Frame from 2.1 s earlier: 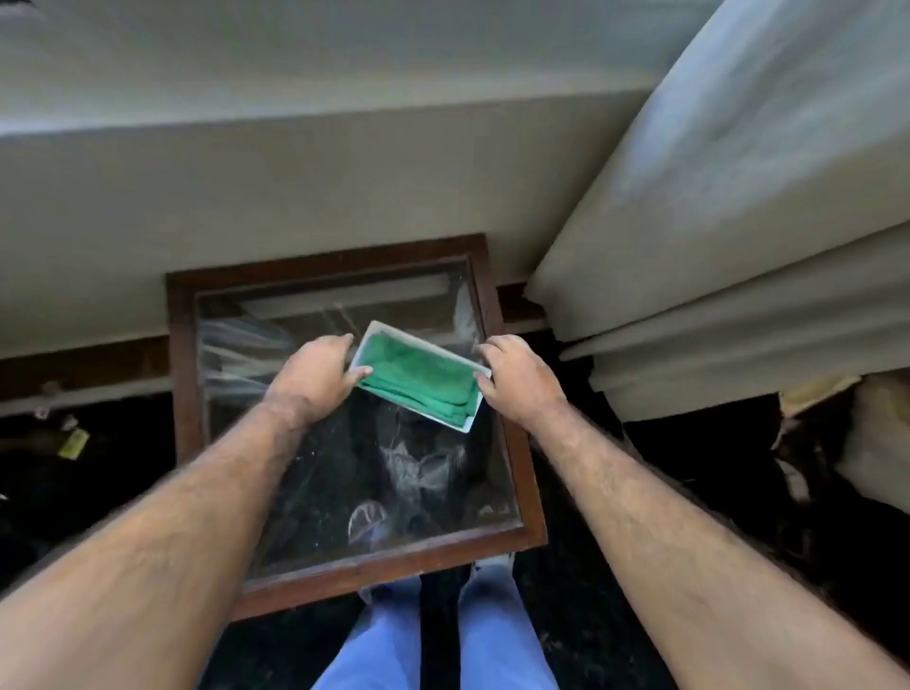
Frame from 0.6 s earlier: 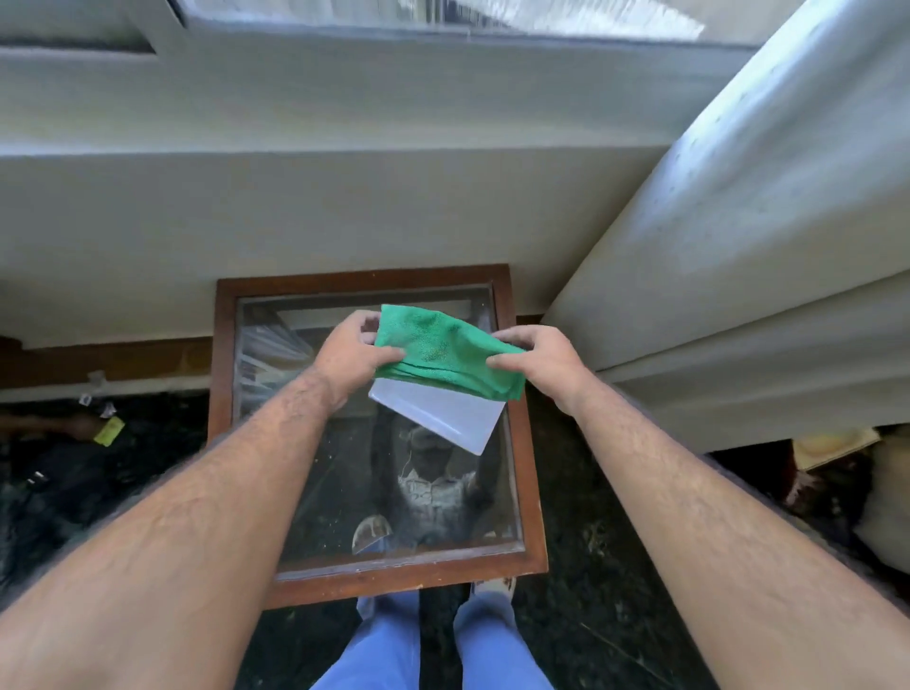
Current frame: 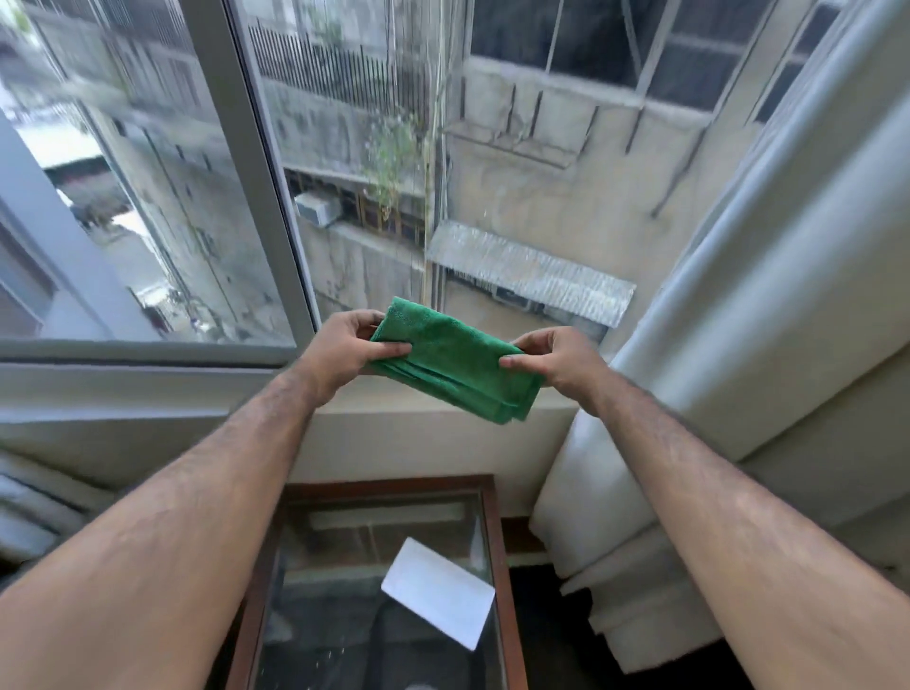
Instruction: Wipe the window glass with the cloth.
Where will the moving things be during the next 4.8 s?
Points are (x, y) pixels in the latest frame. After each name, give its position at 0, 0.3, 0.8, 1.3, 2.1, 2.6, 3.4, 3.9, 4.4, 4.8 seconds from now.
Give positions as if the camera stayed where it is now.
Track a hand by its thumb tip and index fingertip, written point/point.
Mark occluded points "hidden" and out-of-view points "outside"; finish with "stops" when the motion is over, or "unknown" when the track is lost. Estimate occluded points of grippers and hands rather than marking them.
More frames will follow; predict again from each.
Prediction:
folded green cloth: (455, 360) (440, 202) outside outside outside outside outside outside outside outside
left hand: (404, 359)/(405, 336) (372, 179)/(370, 154) outside outside outside outside outside outside outside outside
right hand: (503, 367)/(503, 358) (509, 222)/(507, 213) outside outside outside outside outside outside outside outside

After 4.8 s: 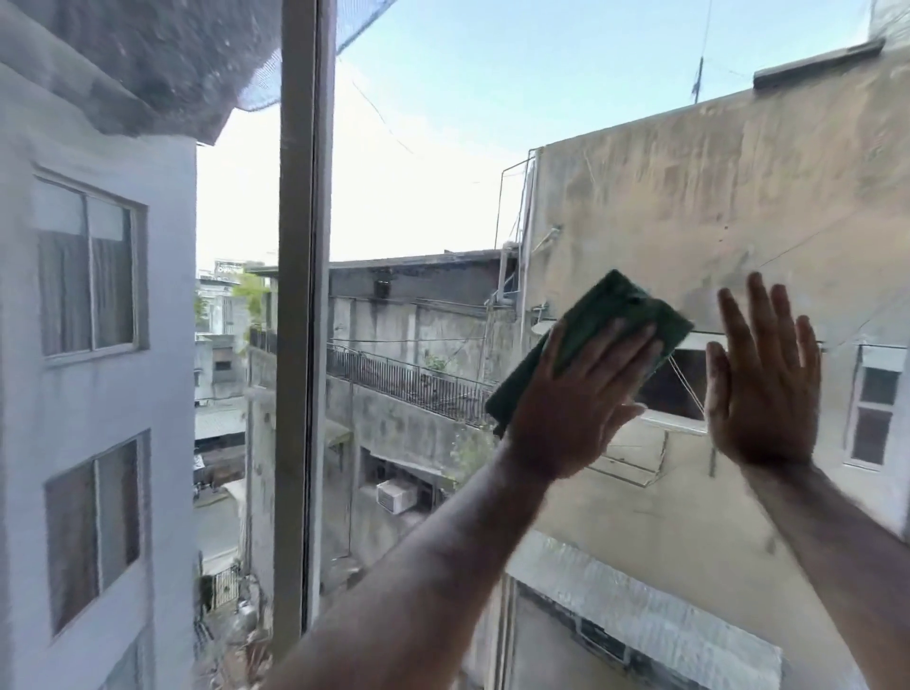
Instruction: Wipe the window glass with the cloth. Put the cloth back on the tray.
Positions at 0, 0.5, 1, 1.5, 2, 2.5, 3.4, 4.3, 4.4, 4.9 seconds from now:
folded green cloth: (587, 359) (393, 263) (487, 467) (512, 233) (454, 368) (466, 376) (493, 363) (476, 645) outside outside
left hand: (636, 401)/(643, 339) (441, 235)/(390, 210) (527, 501)/(533, 448) (577, 221)/(529, 179) (516, 378)/(481, 322) (467, 308)/(472, 297) (468, 287)/(446, 271) (381, 662)/(388, 625) outside outside
right hand: (721, 341)/(740, 284) (720, 340)/(740, 283) (723, 341)/(741, 286) (726, 338)/(742, 283) (723, 341)/(737, 286) (721, 343)/(739, 288) (580, 369)/(601, 326) (559, 654)/(558, 638) outside outside

